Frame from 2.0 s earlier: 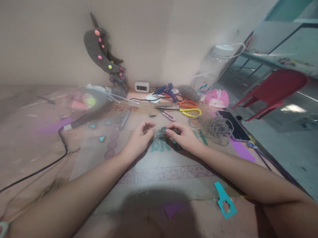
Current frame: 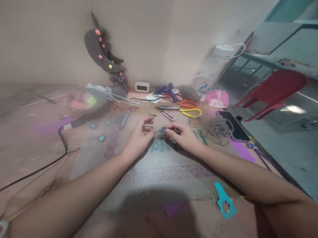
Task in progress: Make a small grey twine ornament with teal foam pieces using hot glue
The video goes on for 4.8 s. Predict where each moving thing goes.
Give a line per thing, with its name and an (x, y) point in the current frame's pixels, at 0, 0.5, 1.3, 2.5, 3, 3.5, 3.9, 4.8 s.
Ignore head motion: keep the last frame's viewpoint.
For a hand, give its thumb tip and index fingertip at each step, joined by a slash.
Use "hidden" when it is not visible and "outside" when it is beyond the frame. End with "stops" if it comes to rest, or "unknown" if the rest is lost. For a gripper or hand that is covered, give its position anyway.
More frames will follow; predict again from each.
left hand: (157, 130)/(155, 121) (162, 131)/(162, 133) (160, 129)/(161, 131) (163, 132)/(161, 135) (163, 130)/(163, 134) (162, 132)/(162, 136) (159, 129)/(158, 133) (161, 133)/(161, 133)

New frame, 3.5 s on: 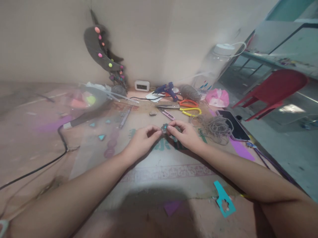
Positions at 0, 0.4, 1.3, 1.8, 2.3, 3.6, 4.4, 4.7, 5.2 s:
left hand: (162, 131)/(162, 135) (159, 128)/(157, 132) (161, 132)/(161, 132) (152, 125)/(151, 128) (158, 125)/(156, 129) (157, 124)/(156, 132) (161, 130)/(161, 132) stops
right hand: (167, 127)/(168, 132) (167, 129)/(168, 132) (164, 135)/(166, 137) (167, 128)/(168, 133) stops

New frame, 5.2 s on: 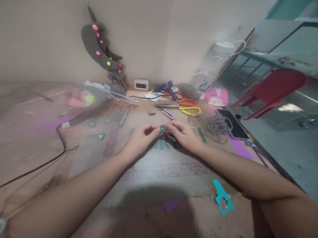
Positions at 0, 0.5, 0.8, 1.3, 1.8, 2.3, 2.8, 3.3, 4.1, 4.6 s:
small teal foam and grey twine ornament: (163, 128) (164, 128) (164, 128) (169, 122) (164, 129) stops
small pink thread snips: (167, 114) (167, 114) (167, 114) (167, 114) (167, 114) (167, 114) (167, 114) (167, 114) (165, 116) (174, 115)
strand of grey twine: hidden hidden hidden (160, 128) hidden hidden hidden hidden hidden (170, 130)
left hand: (162, 129)/(161, 133) (162, 131)/(163, 132) (162, 132)/(161, 133) (154, 124)/(154, 130) (161, 132)/(161, 121) (162, 131)/(161, 134) (161, 129)/(161, 131) (162, 132)/(161, 135) (161, 131)/(159, 134) (160, 129)/(157, 133)
right hand: (166, 127)/(166, 133) (166, 127)/(167, 131) (166, 127)/(167, 131) (170, 121)/(171, 127) (165, 127)/(167, 133) (167, 124)/(166, 133) (164, 130)/(164, 133) (164, 131)/(163, 130) (168, 124)/(167, 121) (176, 117)/(169, 109)

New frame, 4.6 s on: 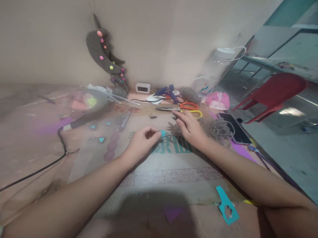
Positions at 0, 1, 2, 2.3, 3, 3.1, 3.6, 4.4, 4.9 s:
small pink thread snips: (176, 119) (168, 130) (168, 130) (170, 127) (168, 130) (168, 130) (168, 130) (168, 131) (169, 119)
right hand: (177, 121)/(171, 113) (169, 133)/(165, 127) (169, 132)/(165, 126) (171, 131)/(166, 124) (170, 132)/(166, 126) (170, 132)/(166, 127) (170, 132)/(165, 127) (170, 132)/(165, 127) (175, 120)/(168, 112)

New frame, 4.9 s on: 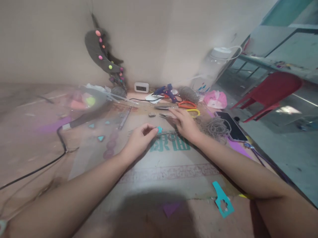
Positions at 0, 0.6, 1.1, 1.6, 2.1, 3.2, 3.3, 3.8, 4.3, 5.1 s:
small teal foam and grey twine ornament: (160, 130) (155, 124) (157, 125) (157, 126) (149, 121) (151, 122) (153, 124) (155, 126) stops
strand of grey twine: hidden hidden hidden hidden (162, 141) (164, 129) (164, 128) (165, 126) (165, 123) (163, 120)
left hand: (159, 129)/(157, 133) (157, 124)/(151, 128) (159, 126)/(154, 128) (159, 126)/(155, 129) (151, 120)/(150, 123) (151, 121)/(150, 124) (154, 123)/(152, 125) (156, 124)/(154, 128) stops
right hand: (173, 119)/(167, 111) (160, 135)/(161, 136) (169, 130)/(166, 129) (194, 110)/(189, 112) (170, 140)/(168, 134) (167, 134)/(172, 141) (163, 137)/(169, 144) (179, 123)/(189, 133) (171, 123)/(169, 127) (182, 124)/(187, 134)

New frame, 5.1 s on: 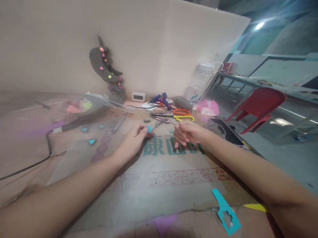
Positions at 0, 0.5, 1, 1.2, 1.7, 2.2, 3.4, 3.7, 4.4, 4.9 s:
small teal foam and grey twine ornament: (150, 130) (141, 122) (144, 122) (148, 124) (149, 125) (156, 131) (151, 126) stops
blue hot glue gun: (160, 99) (160, 99) (161, 99) (161, 99) (176, 104) (177, 119) (179, 124) (175, 130) stops
left hand: (151, 127)/(148, 131) (141, 120)/(141, 125) (144, 121)/(144, 126) (147, 124)/(146, 127) (150, 124)/(147, 126) (154, 130)/(153, 133) (149, 129)/(147, 134) stops
right hand: (175, 124)/(181, 136) (166, 127)/(168, 129) (162, 105)/(164, 101) (161, 105)/(164, 103) (169, 111)/(170, 115) (166, 127)/(169, 128) (172, 129)/(171, 134) (168, 136)/(171, 138) stops

